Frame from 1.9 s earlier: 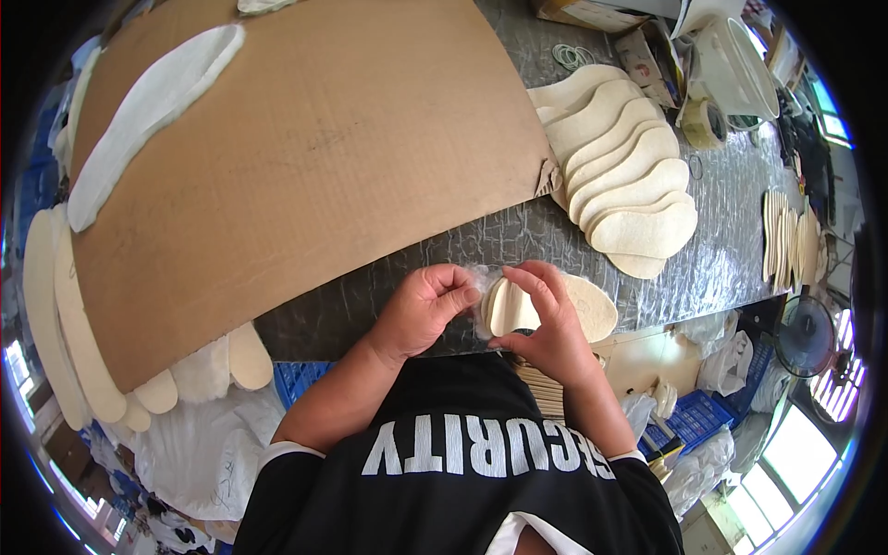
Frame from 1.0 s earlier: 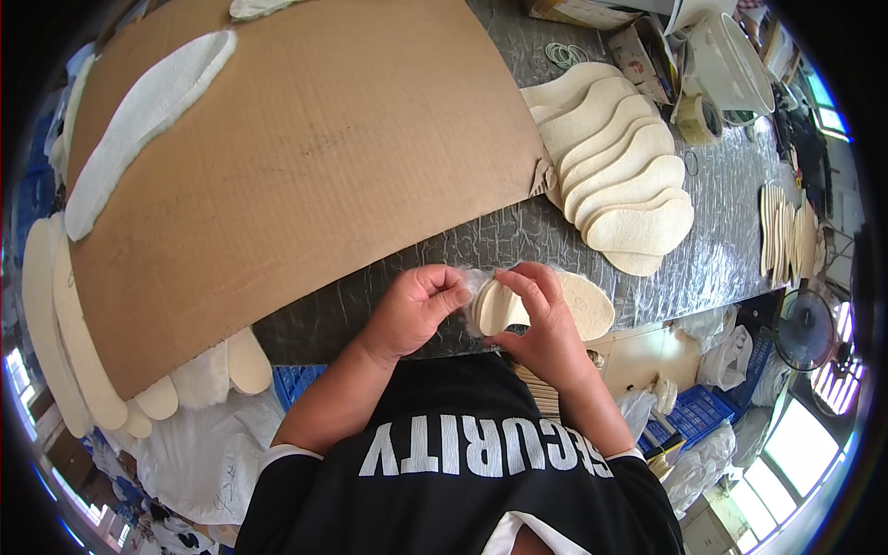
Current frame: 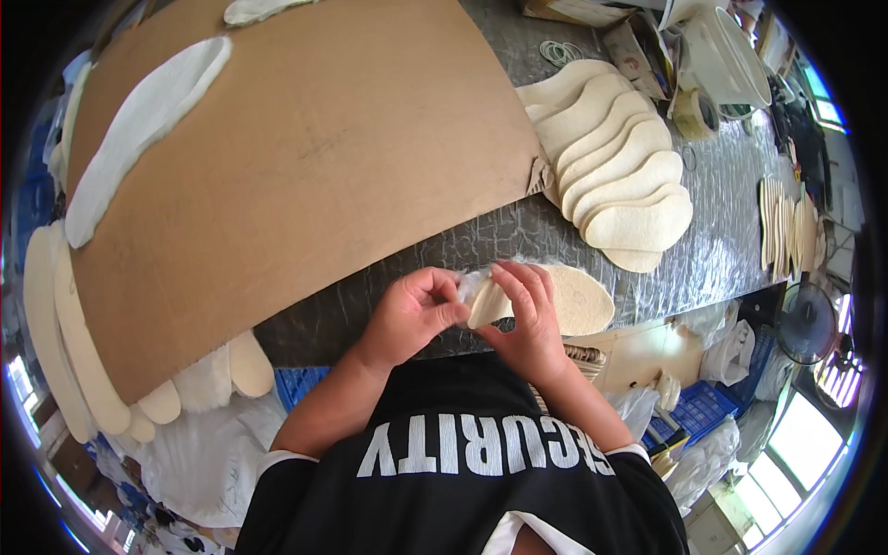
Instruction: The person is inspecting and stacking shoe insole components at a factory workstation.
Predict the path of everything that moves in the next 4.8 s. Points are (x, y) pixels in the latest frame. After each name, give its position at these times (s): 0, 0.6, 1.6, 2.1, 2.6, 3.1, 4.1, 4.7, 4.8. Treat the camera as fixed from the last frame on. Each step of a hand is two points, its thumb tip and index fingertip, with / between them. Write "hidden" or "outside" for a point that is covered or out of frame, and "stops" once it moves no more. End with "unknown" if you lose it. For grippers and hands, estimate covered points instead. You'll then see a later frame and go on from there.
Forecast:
cream insole with white fleece layer: (536, 297) (511, 298) (514, 311) (506, 331) (511, 363) (503, 365) (515, 383) (500, 384) (497, 385)
left hand: (466, 307)/(464, 299) (434, 313)/(434, 294) (459, 316)/(451, 300) (456, 322)/(438, 255) (463, 340)/(454, 308) (467, 349)/(459, 320) (490, 356)/(492, 329) (490, 369)/(502, 341) (479, 374)/(495, 348)
right hand: (483, 329)/(492, 271) (497, 302)/(502, 278) (478, 313)/(484, 299) (484, 294)/(479, 304) (474, 312)/(459, 328) (474, 331)/(460, 345) (442, 341)/(432, 343) (441, 368)/(432, 366) (447, 349)/(435, 352)

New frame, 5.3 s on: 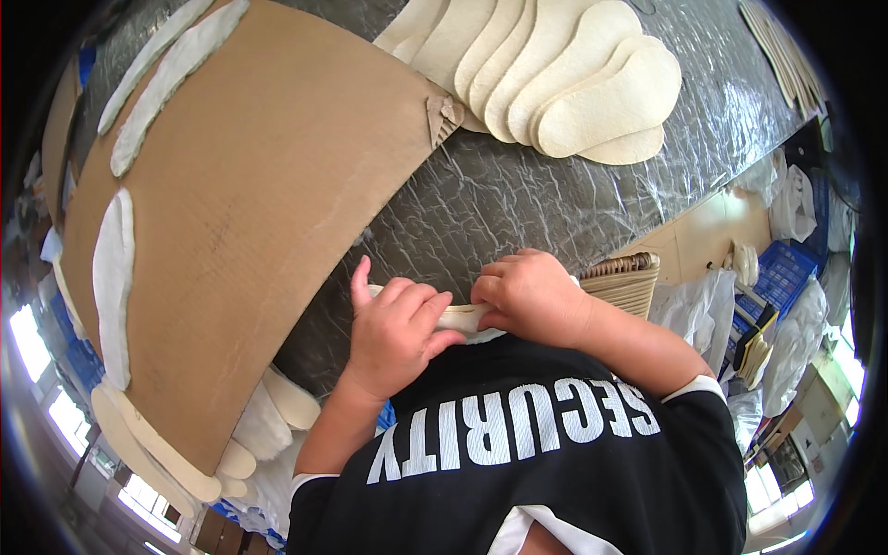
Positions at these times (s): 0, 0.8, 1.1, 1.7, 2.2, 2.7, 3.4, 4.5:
cream insole with white fleece layer: (475, 316) (463, 320) (463, 305) (463, 290) (461, 286) (466, 285) (472, 295) (470, 297)
left hand: (457, 340)/(446, 304) (419, 328)/(416, 301) (424, 315)/(426, 291) (427, 304)/(422, 285) (416, 277)/(416, 269) (423, 282)/(425, 277) (434, 307)/(431, 300) (433, 309)/(425, 301)
right hand: (487, 330)/(485, 302) (492, 319)/(496, 312) (488, 307)/(485, 292) (464, 297)/(458, 279) (467, 302)/(459, 285) (469, 295)/(459, 278) (470, 299)/(473, 289) (479, 314)/(473, 274)

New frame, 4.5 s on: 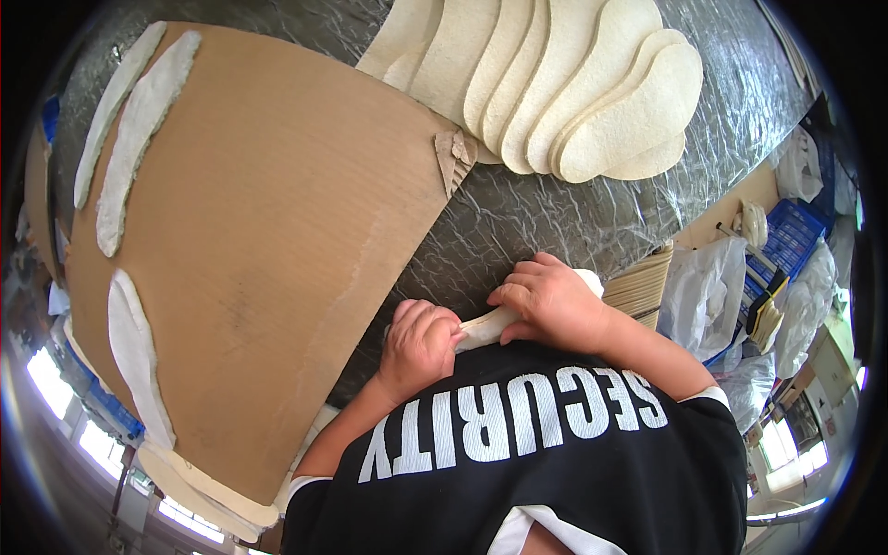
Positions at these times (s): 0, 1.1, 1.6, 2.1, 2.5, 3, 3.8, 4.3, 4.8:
cream insole with white fleece layer: (494, 323) (486, 330) (488, 314) (482, 281) (490, 274) (506, 322) (509, 339) (511, 293) (550, 295)
left hand: (459, 335)/(451, 332) (452, 345)/(455, 326) (457, 331)/(454, 309) (465, 332)/(447, 269) (458, 319)/(434, 279) (476, 356)/(461, 342) (473, 364)/(464, 347) (492, 348)/(490, 343) (528, 329)/(525, 328)
right hand: (504, 340)/(496, 303) (494, 337)/(502, 327) (486, 326)/(493, 312) (492, 334)/(480, 254) (540, 287)/(515, 261) (538, 314)/(534, 286) (540, 315)/(546, 304) (553, 284)/(545, 254) (561, 293)/(538, 267)

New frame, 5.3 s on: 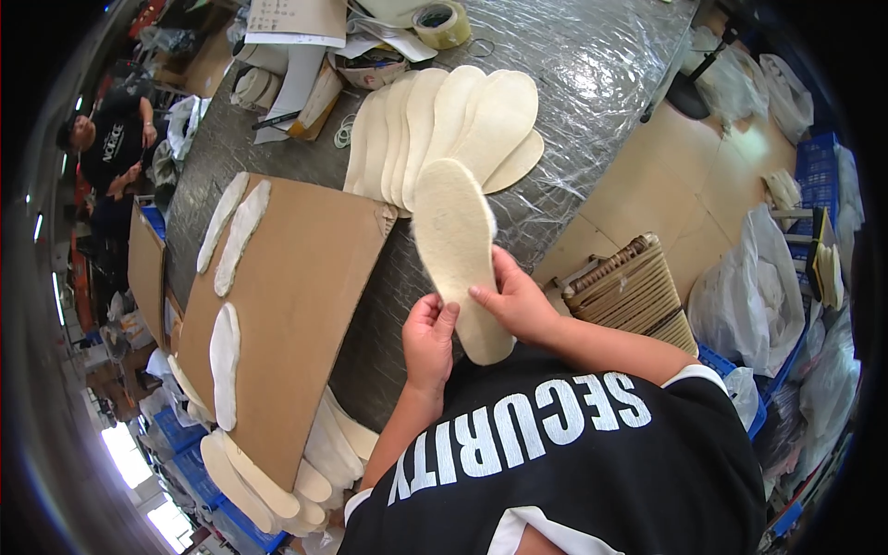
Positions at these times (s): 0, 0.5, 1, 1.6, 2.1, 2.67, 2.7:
cream insole with white fleece layer: (462, 261) (457, 276) (456, 271) (464, 278) (455, 271) (473, 305) (475, 309)
left hand: (446, 301)/(450, 296) (442, 307)/(453, 300) (439, 290)/(461, 291) (448, 291)/(465, 299) (436, 287)/(460, 290) (445, 300)/(475, 323) (450, 303)/(478, 328)
right hand: (470, 289)/(472, 248) (462, 297)/(457, 293) (453, 278)/(464, 294) (460, 235)/(469, 261) (443, 298)/(465, 322) (479, 312)/(474, 292) (481, 315)/(473, 298)

